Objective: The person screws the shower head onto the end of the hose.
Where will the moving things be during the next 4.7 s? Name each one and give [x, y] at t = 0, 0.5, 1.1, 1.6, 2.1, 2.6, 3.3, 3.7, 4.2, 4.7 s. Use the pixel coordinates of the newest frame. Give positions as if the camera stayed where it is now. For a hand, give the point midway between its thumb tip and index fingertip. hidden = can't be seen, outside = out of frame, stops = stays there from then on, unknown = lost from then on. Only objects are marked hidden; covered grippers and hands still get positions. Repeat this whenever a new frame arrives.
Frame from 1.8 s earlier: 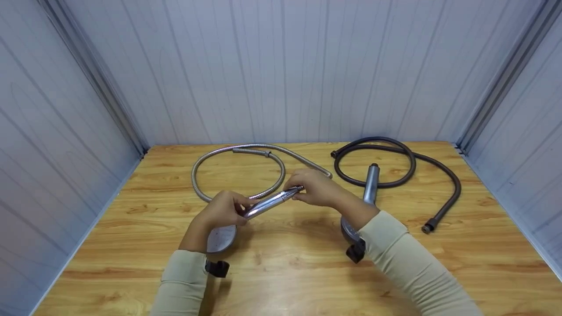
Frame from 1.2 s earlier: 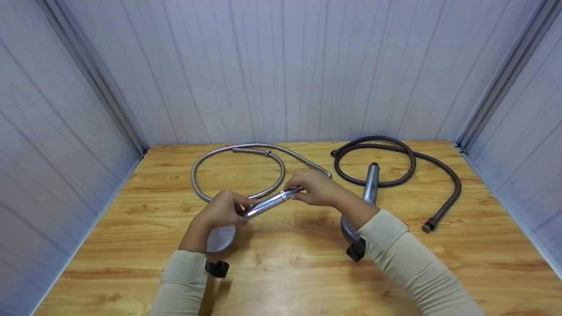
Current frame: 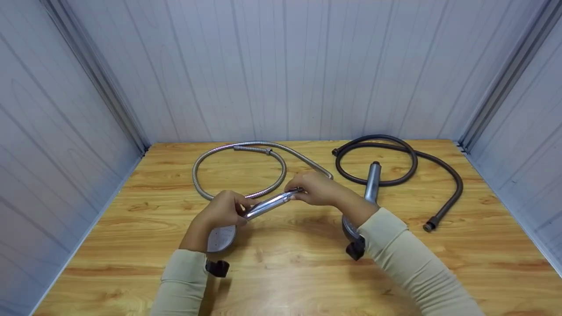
chrome shower head with white face: [249, 215] [248, 216] [243, 214] [242, 214] [240, 214] [237, 214] [229, 213] [228, 211] stops
left hand: [250, 212] [249, 212] [246, 210] [244, 211] [242, 212] [239, 213] [231, 212] [231, 210] [229, 209] [226, 209]
right hand: [285, 194] [285, 196] [291, 188] [296, 190] [296, 193] [291, 196] [284, 200] [284, 202] stops

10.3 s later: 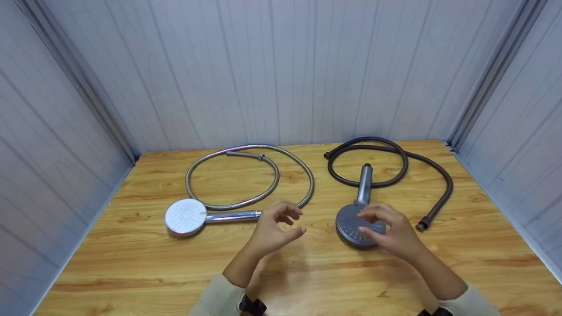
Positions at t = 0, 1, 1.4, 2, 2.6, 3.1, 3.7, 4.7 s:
left hand: [301, 221] [314, 221] [317, 218] [319, 214] [325, 213] [334, 215] [345, 218] [361, 223]
right hand: [356, 223] [384, 223] [392, 221] [400, 219] [410, 218] [418, 215] [427, 212] [424, 213]

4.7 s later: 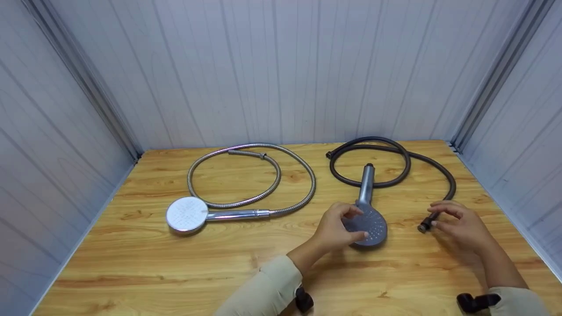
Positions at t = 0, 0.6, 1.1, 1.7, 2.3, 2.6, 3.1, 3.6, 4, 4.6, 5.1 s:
dark gray shower head: [364, 205] [364, 205] [365, 204] [365, 206] [365, 208] [367, 209] [367, 209] [370, 208] [371, 213] [367, 213] [364, 212]
left hand: [362, 223] [369, 219] [367, 211] [362, 219] [357, 222] [359, 218] [374, 207] [378, 208] [376, 209] [369, 210] [368, 208]
right hand: [426, 214] [427, 217] [428, 219] [428, 218] [424, 220] [423, 222] [422, 222] [422, 222] [420, 221] [416, 221] [412, 221]

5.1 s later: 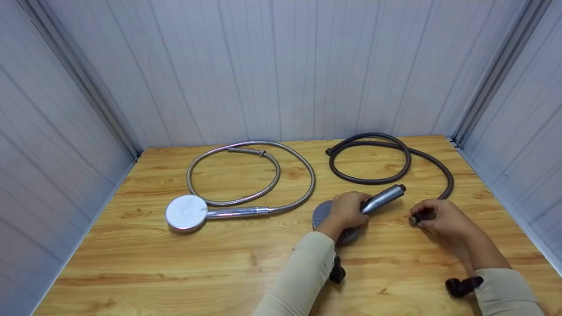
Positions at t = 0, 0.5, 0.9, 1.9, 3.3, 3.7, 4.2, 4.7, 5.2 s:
dark gray shower head: [364, 209] [362, 207] [359, 207] [354, 205] [352, 208] [352, 210] stops
right hand: [412, 218] [409, 217] [408, 211] [407, 201] [409, 195] [408, 196] [405, 200] stops

